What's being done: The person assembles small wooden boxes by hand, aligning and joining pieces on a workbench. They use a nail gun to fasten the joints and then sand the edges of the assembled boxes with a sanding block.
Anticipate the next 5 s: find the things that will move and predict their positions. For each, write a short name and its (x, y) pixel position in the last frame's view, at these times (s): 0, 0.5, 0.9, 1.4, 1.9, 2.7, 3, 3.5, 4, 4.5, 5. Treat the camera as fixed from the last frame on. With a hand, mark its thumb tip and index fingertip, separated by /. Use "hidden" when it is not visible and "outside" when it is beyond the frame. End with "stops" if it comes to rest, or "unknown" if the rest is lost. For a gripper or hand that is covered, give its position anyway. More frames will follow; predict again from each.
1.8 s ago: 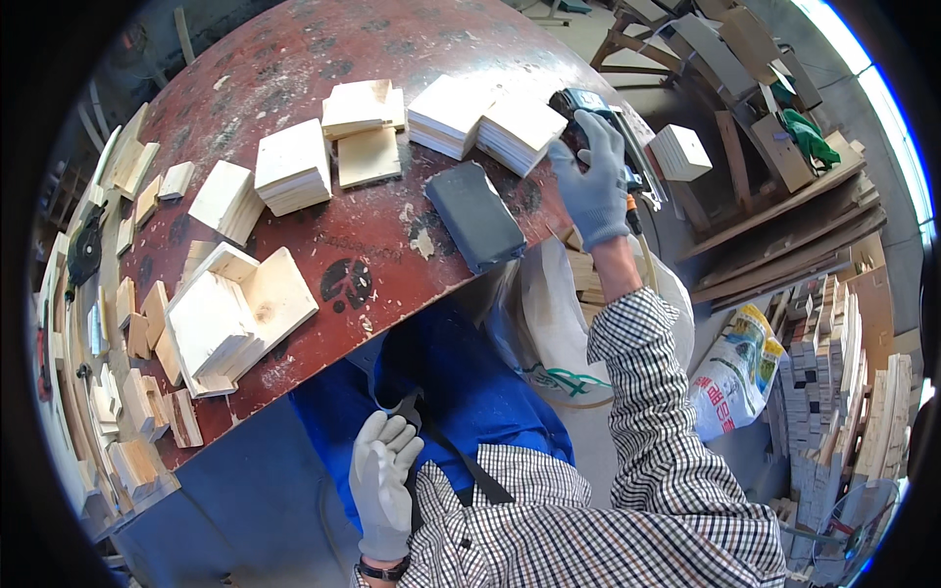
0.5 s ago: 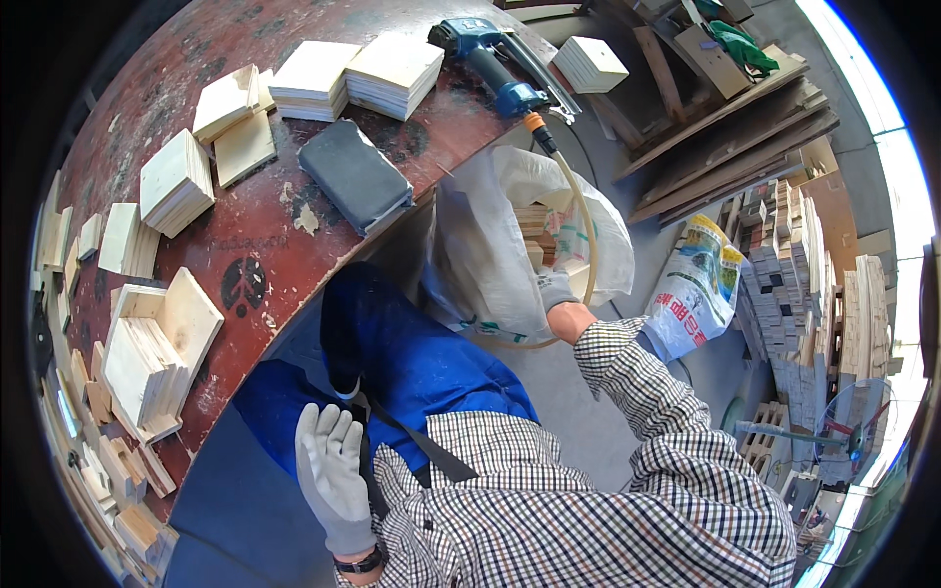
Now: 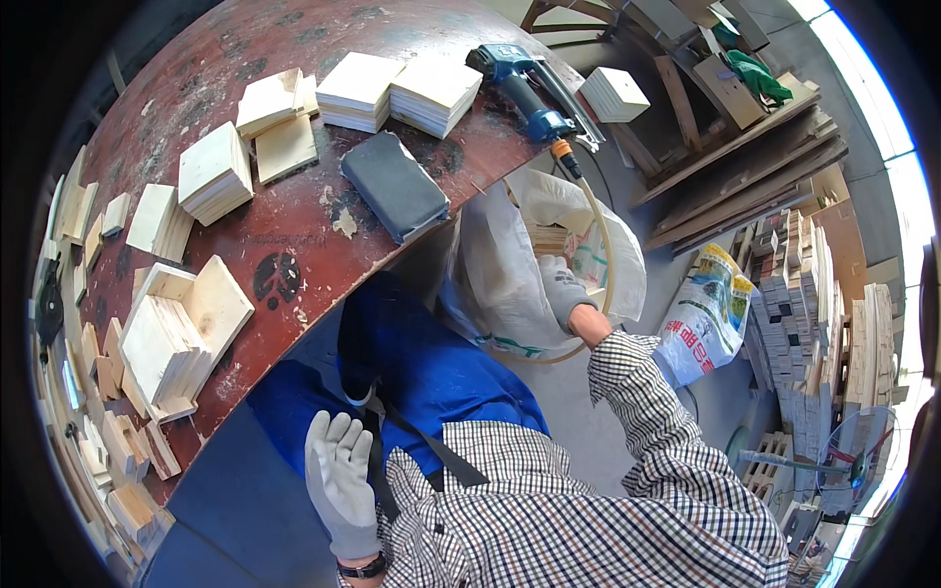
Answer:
pale layered plywood block: hidden (536, 257) (495, 242) (397, 413) (358, 423) (400, 377) (406, 384) (416, 377) (487, 139) stops
left hand: (312, 446)/(322, 413) (329, 441)/(332, 406) (320, 444)/(326, 414) (371, 478)/(360, 380) (344, 451)/(373, 395) (381, 429)/(386, 406) (383, 431)/(391, 420) (374, 432)/(393, 420) (357, 434)/(373, 408) (344, 437)/(358, 412) (345, 437)/(361, 411)
right hand: (525, 288)/(539, 265) (514, 304)/(573, 218) (482, 284)/(543, 187) (434, 454)/(400, 309) (425, 347)/(391, 321) (448, 320)/(417, 333) (452, 321)/(423, 340) (460, 327)/(437, 332) (531, 139)/(520, 150) (544, 274)/(557, 268) (568, 275)/(580, 263)

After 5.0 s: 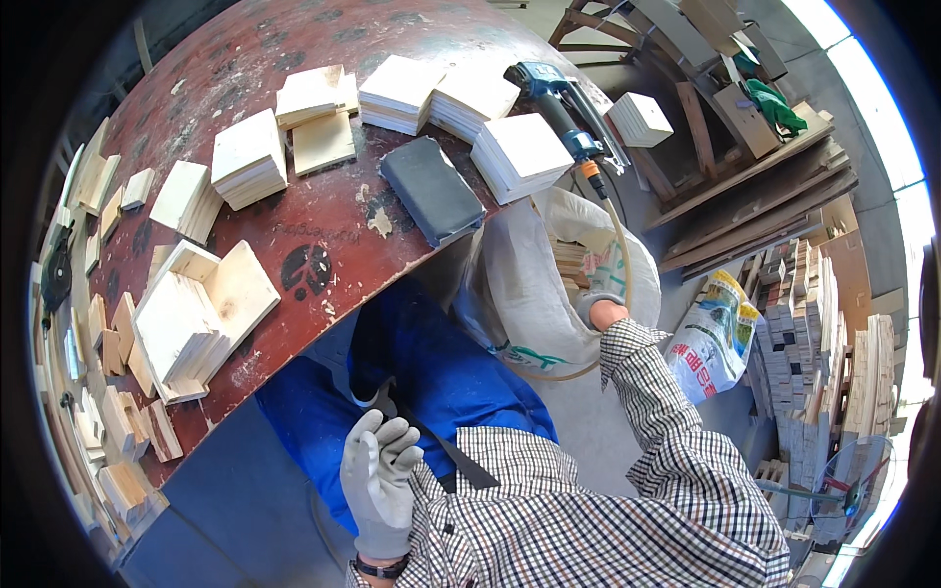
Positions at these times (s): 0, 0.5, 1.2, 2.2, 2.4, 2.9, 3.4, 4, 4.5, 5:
layered plywood block with a knot: hidden (530, 275) (414, 433) (372, 456) (373, 456) (403, 424) (397, 410) (396, 431) (354, 463) (321, 460)
left hand: (360, 435)/(375, 411) (366, 435)/(380, 411) (351, 499)/(355, 394) (429, 501)/(300, 447) (436, 498)/(302, 453) (406, 470)/(327, 405) (413, 481)/(335, 409) (427, 503)/(305, 410) (317, 503)/(305, 430) (281, 494)/(300, 436)
right hand: (579, 292)/(590, 280) (525, 309)/(540, 265) (453, 499)/(435, 357) (442, 514)/(374, 392) (435, 510)/(371, 390) (419, 399)/(417, 347) (431, 371)/(412, 342) (414, 382)/(395, 414) (543, 288)/(535, 281) (575, 298)/(573, 279)

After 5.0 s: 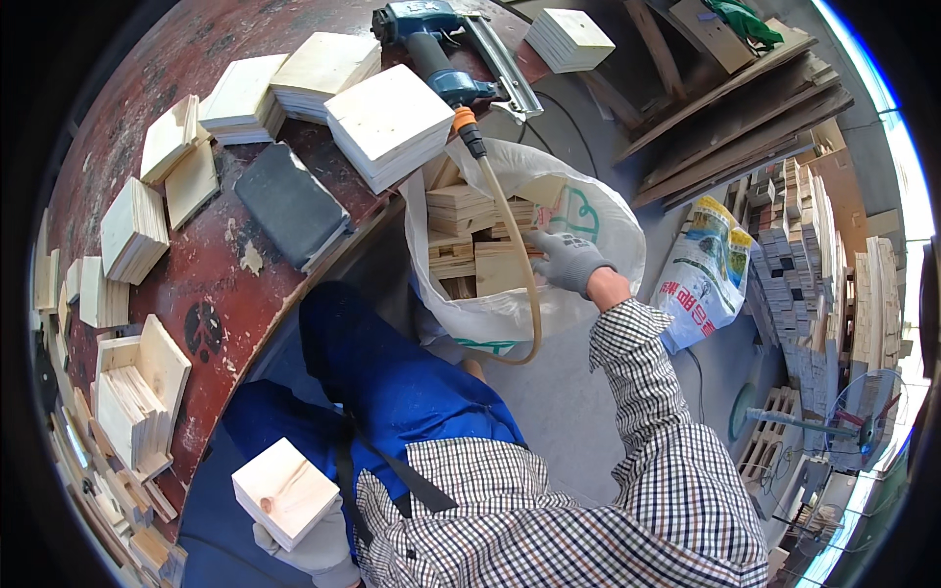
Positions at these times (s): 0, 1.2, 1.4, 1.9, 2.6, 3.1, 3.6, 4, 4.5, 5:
layered plywood block with a knot: (285, 492) (299, 494) (293, 491) (287, 495) (290, 494) (290, 499) (288, 507) (288, 508) (289, 514) (286, 517)
layered plywood block with a slot: (462, 210) (459, 232) (479, 239) (516, 229) (595, 218) (531, 279) (473, 328) (428, 346) (387, 339) (371, 331)
left hand: (257, 532)/(262, 473) (264, 527)/(273, 472) (262, 524)/(272, 468) (260, 530)/(270, 473) (264, 527)/(274, 472) (266, 534)/(274, 477) (270, 540)/(277, 485) (270, 540)/(278, 487) (276, 546)/(278, 495) (272, 543)/(278, 497)
right hand: (534, 265)/(532, 241) (449, 260)/(454, 210) (491, 218)/(484, 220) (541, 208)/(518, 213) (609, 252)/(647, 181) (560, 353)/(593, 210) (496, 395)/(507, 260) (458, 406)/(448, 322) (411, 413)/(406, 319) (374, 353)/(408, 291)

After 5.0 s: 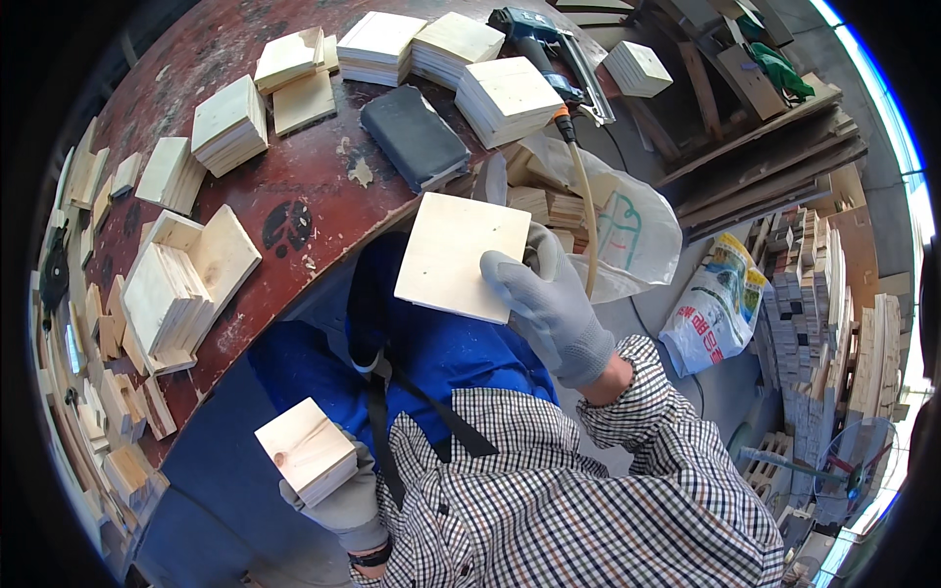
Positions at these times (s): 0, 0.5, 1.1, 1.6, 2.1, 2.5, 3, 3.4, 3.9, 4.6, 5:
layered plywood block with a knot: (306, 450) (305, 452) (307, 453) (310, 451) (311, 452) (310, 454) (309, 455) (309, 452) (322, 445) (346, 437) (350, 436)
layered plywood block with a slot: (462, 257) (452, 293) (445, 290) (447, 293) (501, 308) (516, 281) (478, 271) (481, 270) (500, 267) stops
left hand: (282, 476)/(302, 426) (283, 475)/(303, 426) (285, 475)/(300, 431) (285, 477)/(301, 429) (285, 479)/(303, 430) (285, 481)/(302, 430) (286, 485)/(303, 429) (286, 483)/(304, 426) (294, 487)/(303, 424) (388, 482)/(289, 435) (392, 481)/(293, 438)
right hand: (488, 253)/(498, 232) (449, 336)/(499, 226) (455, 355)/(496, 234) (464, 352)/(505, 249) (573, 276)/(493, 243) (570, 262)/(500, 246) (533, 244)/(476, 257) (534, 241)/(473, 253) (541, 240)/(478, 258) (531, 244)/(476, 263) (536, 247)/(475, 267)

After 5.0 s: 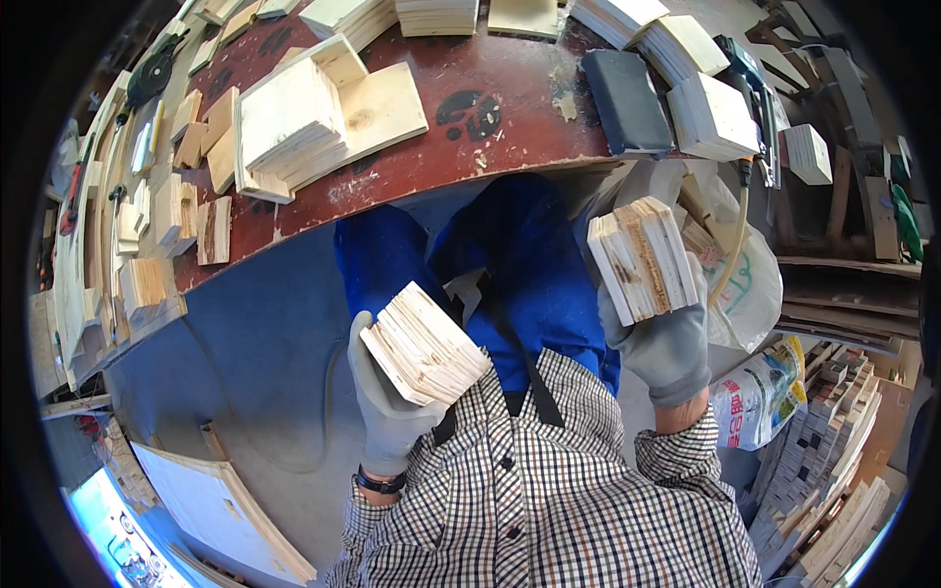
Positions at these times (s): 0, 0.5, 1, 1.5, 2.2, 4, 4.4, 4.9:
layered plywood block with a knot: (423, 345) (404, 357) (372, 374) (367, 376) (369, 362) (444, 321) (456, 343) (472, 334)
layered plywood block with a slot: (643, 260) (622, 264) (608, 278) (557, 310) (545, 316) (578, 317) stops
left hand: (447, 410)/(356, 321) (372, 406)/(366, 315) (337, 360)/(399, 314) (339, 356)/(393, 314) (439, 379)/(406, 329) (488, 378)/(346, 300) (493, 376)/(427, 378) (503, 372)/(408, 328)
right hand: (686, 257)/(628, 246) (674, 262)/(623, 248) (640, 281)/(627, 243) (560, 350)/(585, 251) (538, 362)/(564, 258) (591, 352)/(617, 259) stops

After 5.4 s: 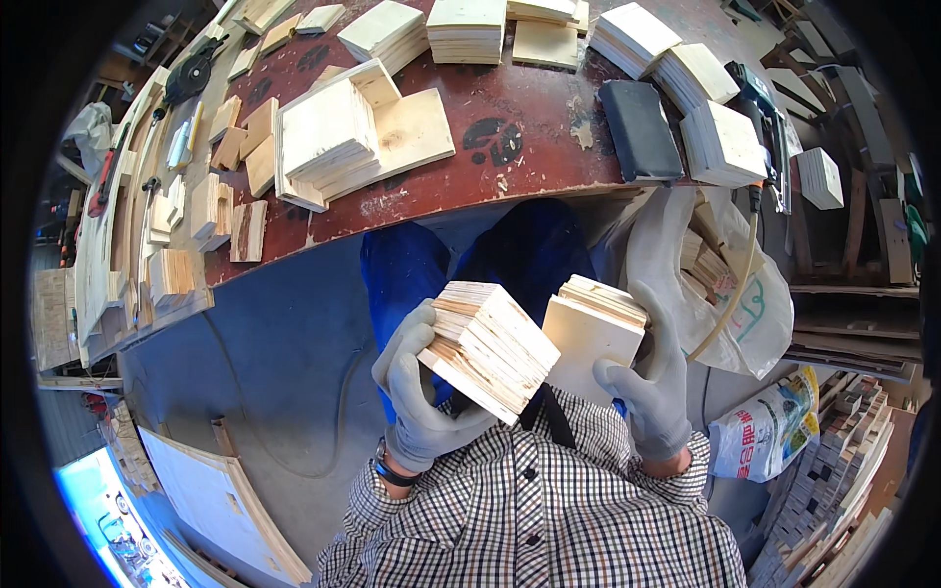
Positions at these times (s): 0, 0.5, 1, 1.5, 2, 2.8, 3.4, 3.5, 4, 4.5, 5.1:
layered plywood block with a knot: (490, 350) (493, 351) (494, 341) (551, 136) (571, 146) (534, 98) stops
layered plywood block with a slot: (593, 338) (596, 343) (597, 344) (601, 341) (622, 345) (567, 327) (474, 337) (465, 331) (454, 319) (424, 332) (441, 335)
dark grey sanding block: (641, 131) (641, 131) (641, 131) (641, 131) (641, 131) (641, 131) (647, 119) (664, 135) (507, 242) (465, 299) (504, 260)
left hand: (519, 386)/(428, 332) (511, 394)/(430, 325) (521, 394)/(414, 311) (534, 209)/(513, 84) (555, 193)/(560, 98) (488, 336)/(513, 265) (391, 340)/(466, 305) (388, 331)/(461, 296) (389, 315)/(450, 281) (381, 333)/(437, 300) (375, 324)/(434, 293)
right hand: (598, 373)/(631, 289) (602, 376)/(633, 294) (602, 376)/(633, 296) (611, 372)/(639, 299) (631, 372)/(656, 312) (594, 364)/(624, 258) (635, 137)/(675, 99) (648, 163)/(684, 115) (506, 279)/(516, 205) (483, 359)/(476, 281) (502, 306)/(504, 230)

